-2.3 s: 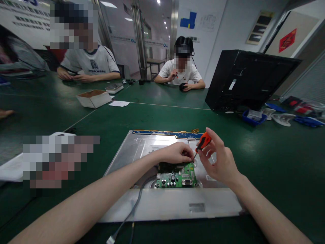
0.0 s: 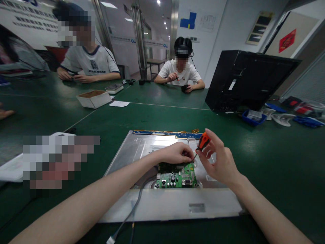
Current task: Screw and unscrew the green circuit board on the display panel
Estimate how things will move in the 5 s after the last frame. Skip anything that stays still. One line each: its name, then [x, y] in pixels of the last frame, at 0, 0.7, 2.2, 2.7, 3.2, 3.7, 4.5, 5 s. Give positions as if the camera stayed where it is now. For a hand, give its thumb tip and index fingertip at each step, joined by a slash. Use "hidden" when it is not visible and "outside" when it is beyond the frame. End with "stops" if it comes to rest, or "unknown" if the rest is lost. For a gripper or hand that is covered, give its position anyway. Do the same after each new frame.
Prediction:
right hand: [199, 153]/[206, 130] [199, 152]/[206, 130] [200, 152]/[206, 132] [201, 151]/[203, 135] [202, 152]/[212, 138] [207, 149]/[209, 138] [197, 139]/[195, 137] [195, 137]/[198, 138]

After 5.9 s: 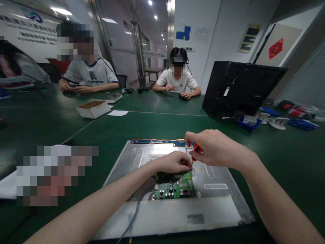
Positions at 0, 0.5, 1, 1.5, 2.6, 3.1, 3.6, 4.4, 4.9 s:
right hand: [193, 152]/[188, 147] [196, 158]/[189, 155] [190, 146]/[196, 153] [196, 156]/[189, 148] [192, 156]/[187, 147] [193, 149]/[190, 148] [193, 153]/[191, 147] [195, 153]/[190, 147] [190, 149]/[197, 151]

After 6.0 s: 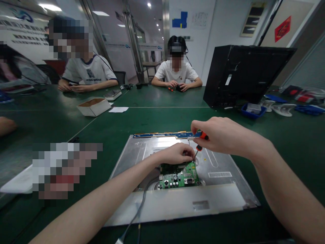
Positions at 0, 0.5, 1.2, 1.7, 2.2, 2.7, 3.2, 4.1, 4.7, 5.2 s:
right hand: [196, 139]/[195, 135] [191, 138]/[194, 134] [190, 140]/[194, 139] [198, 145]/[191, 135] [191, 138]/[194, 140] [195, 145]/[191, 138] [193, 137]/[197, 139] [194, 139]/[195, 138] [193, 140]/[194, 139] [191, 141]/[197, 142]

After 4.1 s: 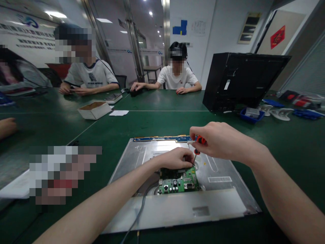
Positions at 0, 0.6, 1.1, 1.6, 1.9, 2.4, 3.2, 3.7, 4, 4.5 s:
right hand: [195, 144]/[195, 143] [193, 144]/[195, 144] [191, 145]/[197, 146] [197, 148]/[194, 144] [192, 143]/[199, 148] [197, 149]/[189, 142] [198, 148]/[192, 141] [195, 144]/[197, 143] [196, 149]/[190, 141] [196, 143]/[196, 143]

